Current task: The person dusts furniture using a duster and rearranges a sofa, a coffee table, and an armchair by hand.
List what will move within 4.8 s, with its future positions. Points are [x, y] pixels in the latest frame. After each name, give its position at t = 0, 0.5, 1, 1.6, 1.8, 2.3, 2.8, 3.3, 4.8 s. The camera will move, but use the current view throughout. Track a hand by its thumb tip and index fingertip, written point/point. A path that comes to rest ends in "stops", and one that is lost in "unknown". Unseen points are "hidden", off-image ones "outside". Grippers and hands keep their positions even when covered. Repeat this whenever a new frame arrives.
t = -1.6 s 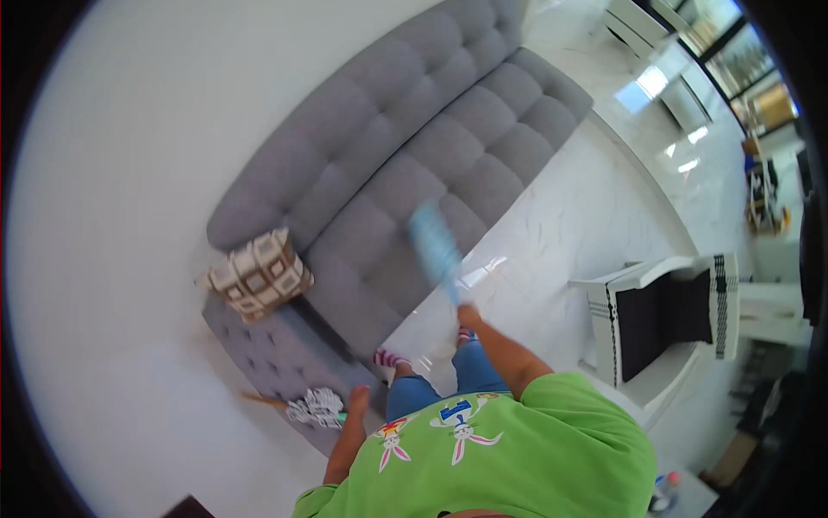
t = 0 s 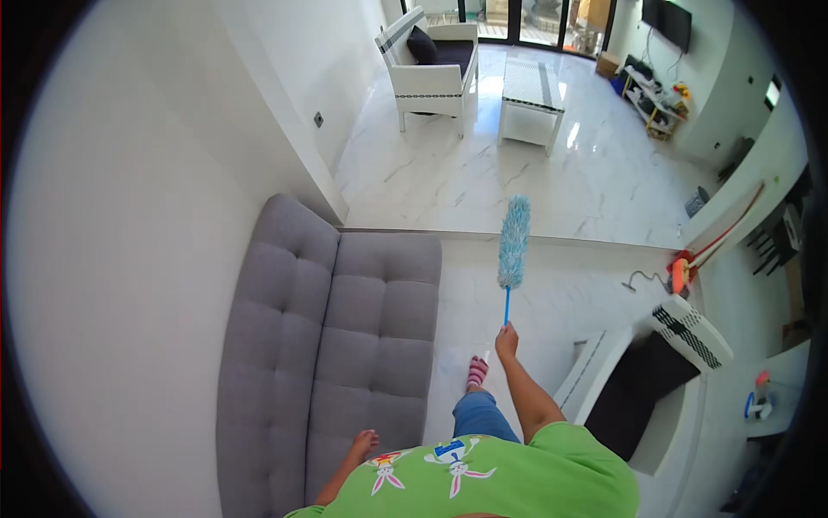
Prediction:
blue fluffy duster: [512, 251] [443, 260] [571, 206] [506, 103] [462, 18] [435, 52] outside outside outside
left hand: [374, 430]/[376, 431] [400, 345]/[402, 348] [389, 257]/[389, 264] [458, 84]/[457, 93] [440, 73]/[440, 80] [414, 77]/[414, 81] [434, 48]/[434, 53] [440, 35]/[439, 39] [394, 21]/[386, 20]
right hand: [503, 327]/[502, 328] [502, 280]/[502, 284] [568, 245]/[569, 246] [541, 108]/[544, 113] [502, 39]/[500, 42] [480, 44]/[481, 47] [469, 8]/[468, 11] outside [468, 3]/[467, 5]

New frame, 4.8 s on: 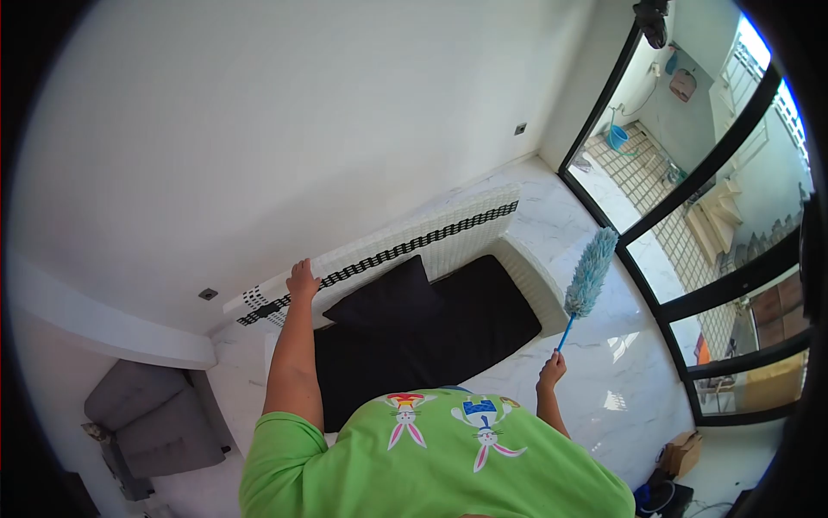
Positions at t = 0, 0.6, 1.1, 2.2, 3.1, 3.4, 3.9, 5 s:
blue fluffy duster: [589, 281] [523, 226] [236, 355] [430, 422] [597, 290] [618, 308] [640, 329] [514, 147]
left hand: [321, 277]/[310, 262] [326, 397]/[323, 400] [285, 412]/[274, 408] [289, 400]/[281, 402] [448, 374]/[440, 370] [478, 335]/[469, 340] [586, 308]/[575, 303] [575, 314]/[571, 326]
right hand: [557, 351]/[553, 349] [500, 310]/[497, 304] [316, 386]/[317, 382] [461, 454]/[464, 456] [597, 374]/[596, 373] [579, 445]/[579, 448] [649, 356]/[649, 360] [571, 169]/[573, 167]

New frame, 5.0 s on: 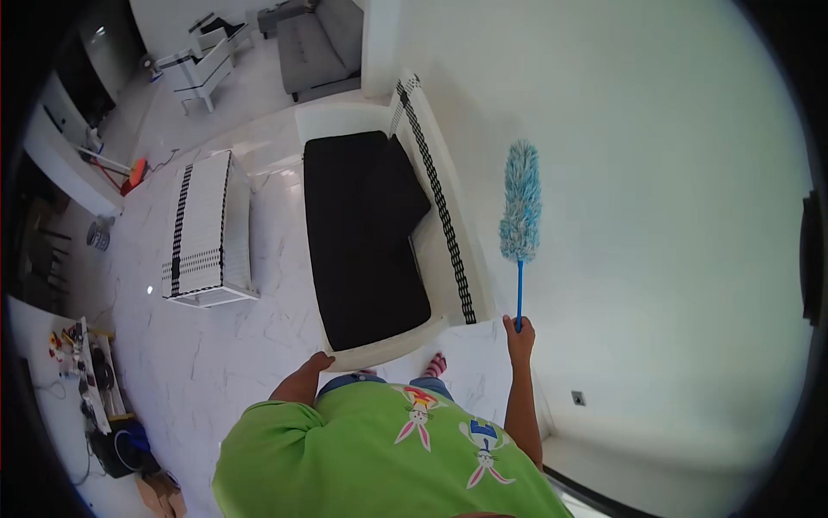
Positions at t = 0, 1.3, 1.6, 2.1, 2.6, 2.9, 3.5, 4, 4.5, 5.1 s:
blue fluffy duster: [521, 214] [491, 210] [507, 206] [528, 200] [544, 181] [486, 215] [416, 259] [331, 369] [257, 249] [174, 294]
white wicker sofa with black cushions: [382, 236] [389, 240] [396, 237] [421, 237] [426, 226] [437, 218] stops
left hand: [336, 359]/[325, 357] [347, 388]/[332, 394] [360, 385]/[341, 392] [389, 378]/[373, 388] [399, 363]/[384, 374] [406, 367]/[388, 376] [399, 416]/[397, 414] [312, 461]/[315, 459] unknown
right hand: [507, 317]/[513, 328] [500, 316]/[507, 302] [517, 308]/[523, 296] [539, 301]/[544, 289] [573, 282]/[572, 280] [536, 316]/[539, 320] [479, 323]/[475, 319] [391, 373]/[389, 366] [302, 292]/[302, 292] [217, 312]/[219, 309]

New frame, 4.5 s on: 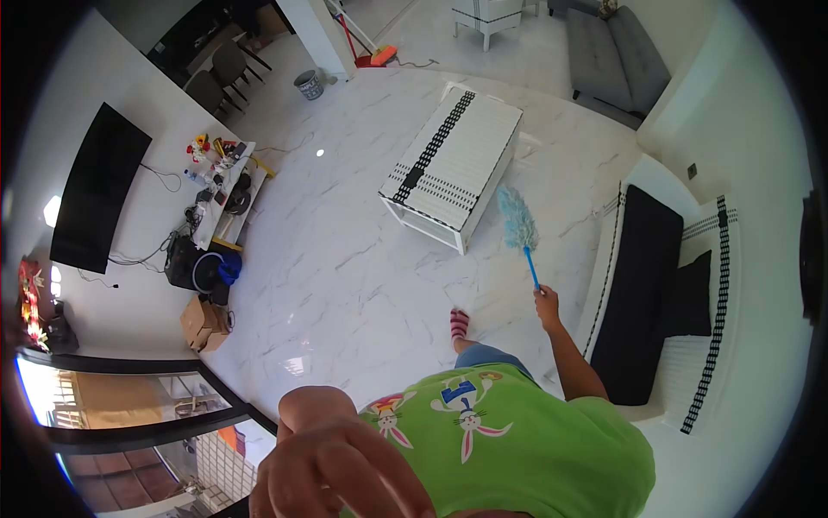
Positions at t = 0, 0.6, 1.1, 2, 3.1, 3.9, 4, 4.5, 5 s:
blue fluffy duster: [520, 224] [398, 198] [522, 192] [486, 138] [414, 221] [385, 255] [411, 286] [487, 332] [498, 302]
white wicker coffee table with black stripe: [453, 158] [453, 158] [453, 158] [453, 158] [477, 183] [492, 199] [492, 199] [493, 209] [492, 202]
left hand: outside [174, 197]/[175, 186] [342, 136]/[346, 142] [396, 90]/[397, 96] [480, 121]/[478, 122] [500, 159]/[498, 162] [495, 160]/[497, 159] [519, 138]/[507, 136] [520, 133]/[509, 136]
right hand: [536, 289]/[534, 289] [440, 247]/[442, 245] [470, 223]/[468, 226] [435, 161]/[433, 164] [370, 176]/[367, 175] [359, 210]/[357, 211] [371, 228]/[368, 227] [458, 291]/[454, 286] [464, 276]/[456, 271]

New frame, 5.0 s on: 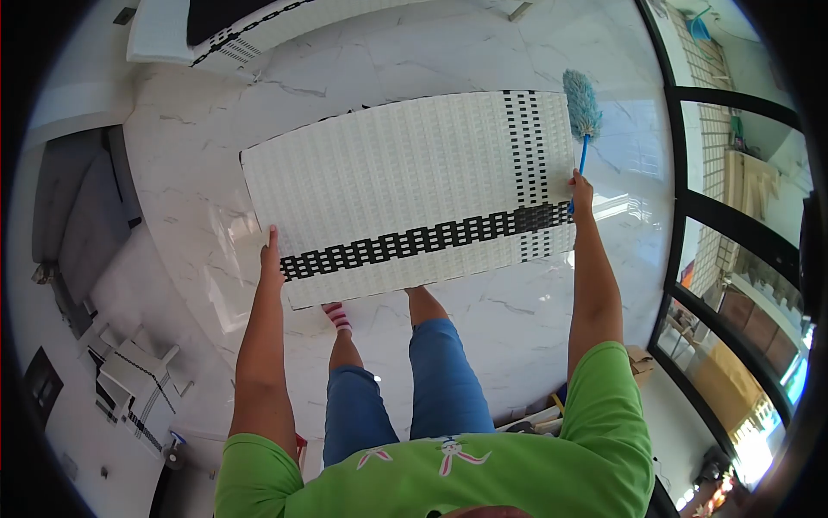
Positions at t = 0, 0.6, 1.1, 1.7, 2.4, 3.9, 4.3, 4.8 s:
blue fluffy duster: [583, 111] [539, 154] [468, 175] [210, 337] [181, 163] [182, 71] [154, 67] [190, 74]
white wicker sofa with black cushions: [285, 16] [285, 16] [285, 16] [285, 16] [285, 16] outside outside outside
white wicker coffee table with black stripe: [414, 192] [423, 168] stops
left hand: [271, 229]/[282, 239] [293, 266]/[281, 260] [293, 302]/[293, 292] [191, 332]/[196, 326] [121, 295]/[131, 288] unknown
right hand: [574, 173]/[569, 187] [473, 263]/[470, 273] [485, 301]/[486, 311] [270, 370]/[282, 364] [232, 282]/[252, 298] [152, 64]/[154, 64] [150, 50]/[158, 39] [162, 51]/[165, 62]

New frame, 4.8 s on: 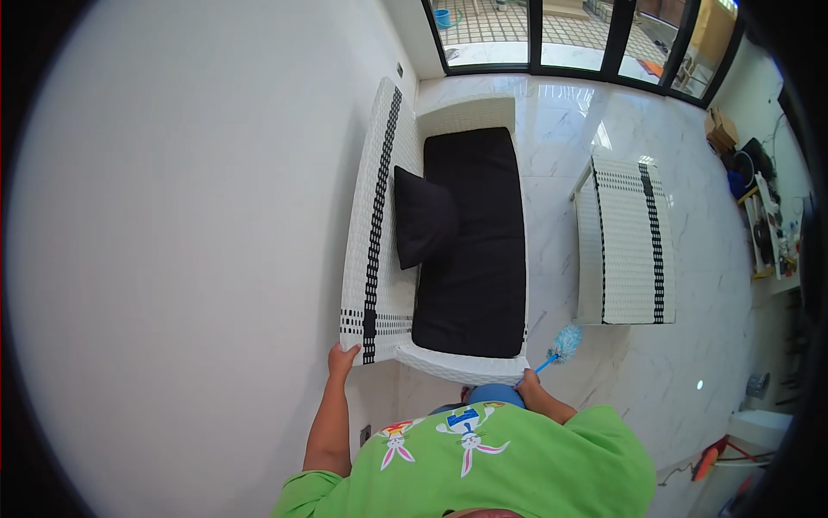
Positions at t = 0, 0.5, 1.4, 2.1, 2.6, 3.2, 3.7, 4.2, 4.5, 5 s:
blue fluffy duster: [564, 346] [568, 365] [610, 361] [628, 328] [686, 294] [702, 208] [701, 206] [710, 199] [694, 204] [672, 212]
white wicker sofa with black cushions: [450, 240] [446, 248] [453, 256] stops
left hand: [358, 346]/[351, 345] [351, 361]/[345, 360] [333, 353]/[326, 350] [540, 404]/[538, 394] [574, 345]/[571, 345] [608, 308]/[605, 310] [663, 360]/[660, 361] [673, 371]/[671, 370] [683, 350]/[681, 350] [697, 294]/[697, 294]
right hand: [526, 369]/[527, 374] [524, 382]/[523, 381] [560, 410]/[552, 416] [619, 388]/[616, 391] [665, 350]/[663, 355] [708, 264]/[707, 265] [721, 252]/[720, 254] [715, 235]/[717, 237] [697, 213]/[699, 211] [685, 201]/[688, 199]

